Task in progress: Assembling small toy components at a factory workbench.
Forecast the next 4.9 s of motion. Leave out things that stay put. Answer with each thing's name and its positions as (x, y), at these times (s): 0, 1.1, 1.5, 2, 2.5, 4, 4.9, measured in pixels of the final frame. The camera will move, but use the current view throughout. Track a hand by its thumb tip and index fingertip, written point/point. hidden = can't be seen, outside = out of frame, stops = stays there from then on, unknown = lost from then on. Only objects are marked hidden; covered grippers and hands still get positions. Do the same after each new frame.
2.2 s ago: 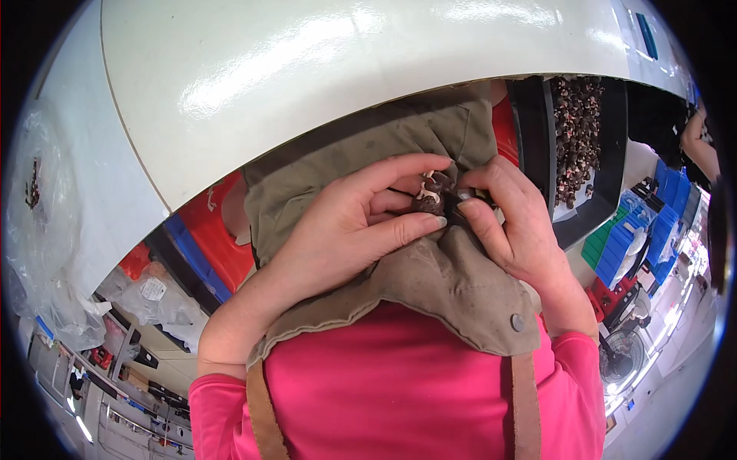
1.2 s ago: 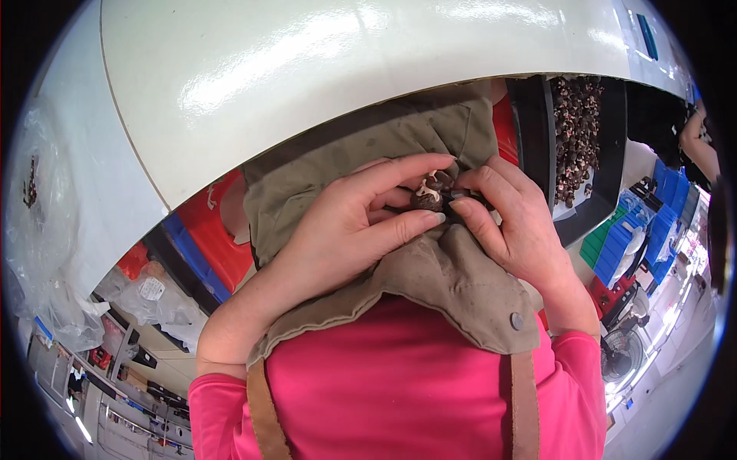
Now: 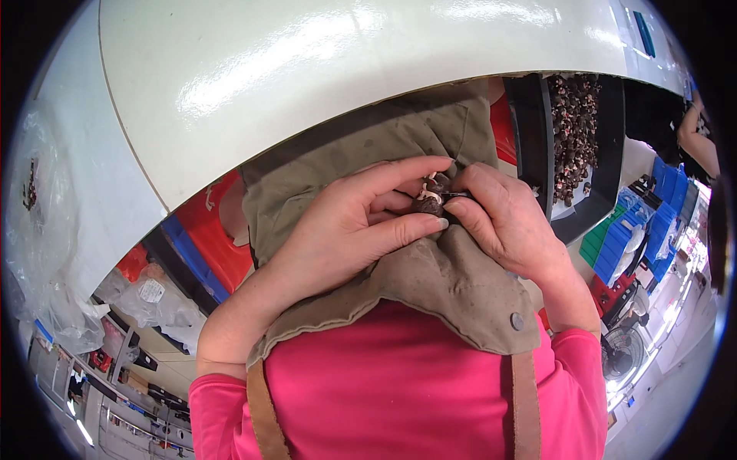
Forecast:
small brown toy figurine: (432, 195) (441, 195) (442, 190) (436, 185) (454, 182) (546, 175) (527, 188)
small metal trimming knife: (459, 195) (468, 199) (471, 193) (479, 175) (502, 159) (562, 181) (567, 176)
left hand: (429, 227)/(442, 163) (439, 229)/(451, 163) (440, 224)/(453, 159) (435, 219)/(445, 157) (455, 213)/(458, 155) (545, 206)/(547, 146) (520, 219)/(534, 152)
right hand: (450, 204)/(460, 194) (457, 208)/(472, 196) (461, 201)/(472, 188) (466, 183)/(473, 173) (484, 174)/(493, 165) (564, 189)/(555, 180) (547, 195)/(548, 184)

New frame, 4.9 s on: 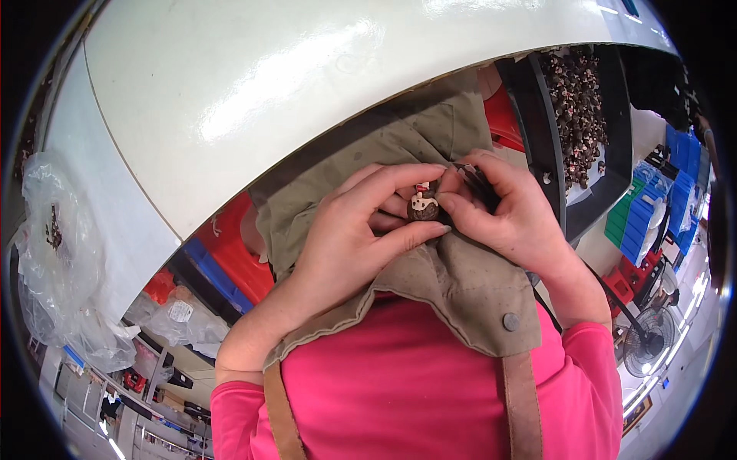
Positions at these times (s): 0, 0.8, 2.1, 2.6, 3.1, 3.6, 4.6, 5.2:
small brown toy figurine: (424, 201) (400, 199) (401, 182) (402, 168) (390, 177) (385, 176) (376, 173) (371, 175)
small metal trimming knife: (472, 181) (457, 173) (432, 178) (433, 166) (424, 176) (415, 177) (414, 171) (406, 177)
left hand: (422, 232)/(427, 164) (401, 231)/(405, 163) (397, 209)/(402, 154) (399, 195)/(403, 143) (386, 205)/(392, 150) unknown
right hand: (446, 205)/(451, 192) (435, 190)/(438, 171) (431, 188)/(437, 175) (432, 177)/(437, 163) (429, 178)/(425, 172) (415, 185)/(415, 174) (410, 179)/(416, 168) (402, 183)/(408, 176)

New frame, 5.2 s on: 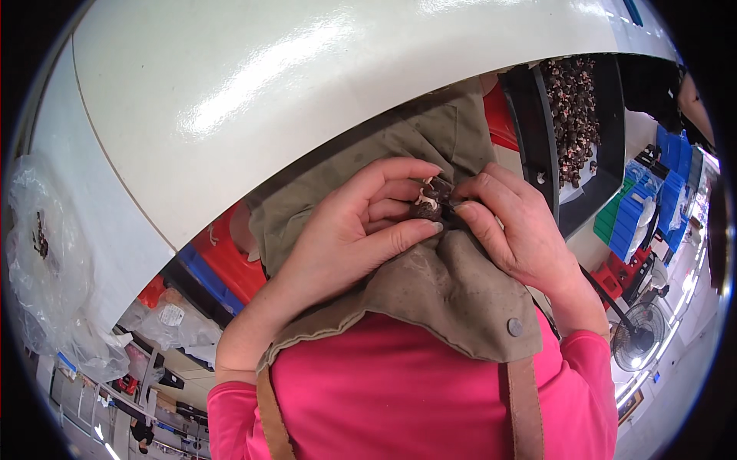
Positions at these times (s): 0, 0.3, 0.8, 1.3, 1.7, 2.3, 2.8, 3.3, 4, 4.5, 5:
small brown toy figurine: (431, 199) (427, 199) (426, 198) (422, 194) (415, 195) (409, 204) (419, 210) (425, 208) (417, 216) (419, 207) hidden
small metal trimming knife: (464, 201) (460, 201) (457, 199) (455, 195) (454, 189) (438, 203) (445, 206) (451, 206) (445, 212) stops
left hand: (428, 233)/(431, 168) (425, 233)/(426, 169) (424, 231)/(426, 167) (423, 223)/(421, 166) (411, 222)/(411, 166) (407, 233)/(410, 176) (415, 238)/(425, 183) stops
right hand: (462, 208)/(464, 199) (458, 208)/(460, 197) (456, 206)/(458, 195) (444, 207)/(454, 190) (455, 191)/(452, 187) (429, 214)/(440, 204) (438, 216)/(455, 203) (439, 221)/(455, 206) (434, 227)/(450, 208) (434, 220)/(451, 206) (432, 228)/(453, 208)

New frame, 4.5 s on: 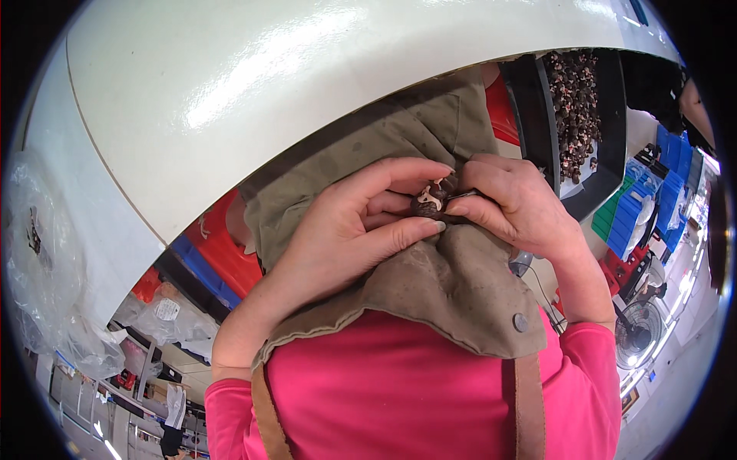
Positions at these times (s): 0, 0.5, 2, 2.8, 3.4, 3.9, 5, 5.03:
small brown toy figurine: (433, 197) hidden (445, 189) (499, 204) (527, 212) (505, 234) (403, 270) (402, 271)
small metal trimming knife: (463, 194) (462, 201) (501, 178) (555, 180) (578, 207) (562, 235) (442, 254) (441, 255)
right hand: (449, 212)/(467, 196) (446, 221)/(469, 199) (484, 191)/(498, 182) (530, 199)/(528, 162) (547, 238)/(549, 193) (511, 270)/(534, 228) (428, 279)/(452, 244) (427, 280)/(452, 244)

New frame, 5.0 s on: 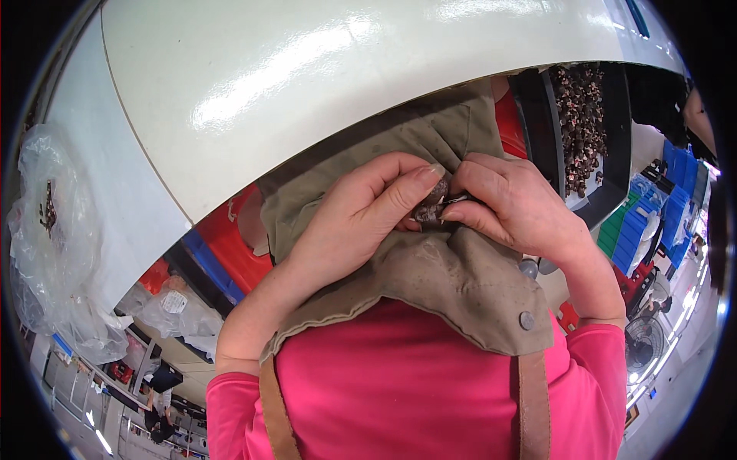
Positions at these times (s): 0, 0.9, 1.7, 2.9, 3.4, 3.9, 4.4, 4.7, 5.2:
small brown toy figurine: (432, 201) hidden (385, 220) (389, 216) (398, 225) (417, 209) (411, 219) (410, 215) (421, 214)
small metal trimming knife: (457, 199) (446, 215) (414, 211) (463, 221) (443, 246) (473, 210) (443, 218) (438, 210) (446, 208)
right hand: (448, 217)/(464, 193) (432, 230)/(458, 209) (404, 227)/(424, 206) (421, 256)/(441, 229) (420, 245)/(413, 229) (463, 216)/(460, 204) (436, 229)/(444, 213) (429, 226)/(446, 206) (436, 223)/(453, 204)

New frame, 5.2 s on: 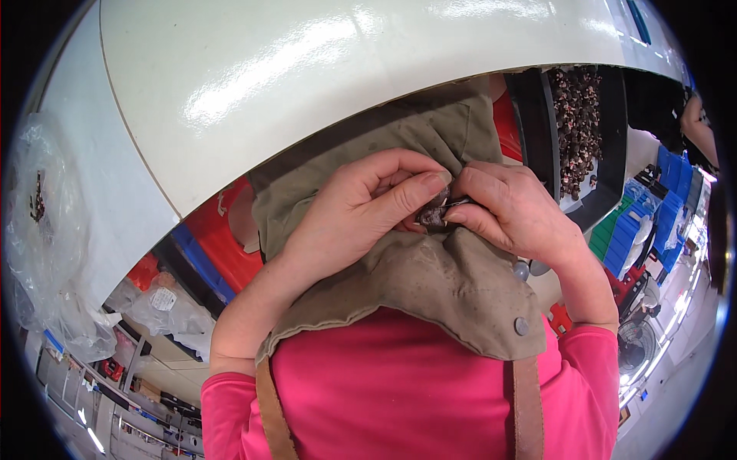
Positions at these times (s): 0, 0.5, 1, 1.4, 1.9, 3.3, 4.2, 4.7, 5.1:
small brown toy figurine: (433, 208) (437, 215) (422, 217) (418, 222) (448, 205) (429, 203) (422, 201) stops
small metal trimming knife: (458, 202) (461, 209) (448, 210) (445, 215) (475, 203) (461, 207) (513, 190) (470, 202) (459, 203)
left hand: (431, 176)/(442, 172) (436, 185)/(447, 180) (423, 191)/(434, 186) (420, 193)/(432, 189) (447, 240)/(459, 180) (429, 239)/(434, 184) (422, 238)/(427, 184) (424, 234)/(430, 179) (423, 233)/(430, 177)
right hand: (448, 219)/(465, 199) (448, 225)/(469, 206) (436, 227)/(461, 206) (435, 232)/(457, 208) (464, 217)/(477, 201) (454, 216)/(463, 198) (514, 165)/(491, 174) (461, 210)/(467, 195) (451, 214)/(459, 199)

